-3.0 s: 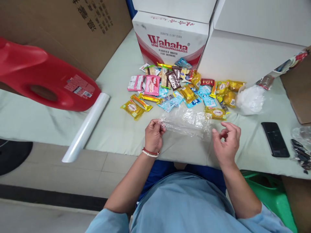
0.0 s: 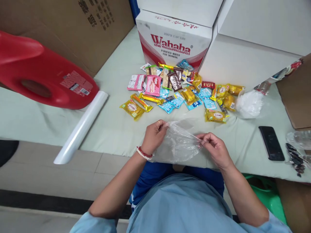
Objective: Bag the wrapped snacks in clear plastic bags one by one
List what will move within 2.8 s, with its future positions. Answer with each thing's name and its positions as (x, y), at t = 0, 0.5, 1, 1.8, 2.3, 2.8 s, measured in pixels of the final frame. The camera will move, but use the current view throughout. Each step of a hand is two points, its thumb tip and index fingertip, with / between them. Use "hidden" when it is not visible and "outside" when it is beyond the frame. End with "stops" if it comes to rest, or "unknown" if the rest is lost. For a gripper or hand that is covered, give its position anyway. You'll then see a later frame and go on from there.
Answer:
clear plastic bag: (179, 142) (180, 142) (185, 135) (179, 131) (175, 131) (179, 135)
left hand: (169, 124)/(168, 130) (172, 125)/(175, 135) (167, 130)/(170, 125) (169, 131)/(164, 118) (167, 130)/(161, 118) (163, 133)/(161, 121)
right hand: (201, 141)/(205, 145) (182, 135)/(184, 126) (194, 126)/(196, 132) (199, 126)/(201, 122) (187, 135)/(179, 126) (209, 160)/(202, 158)

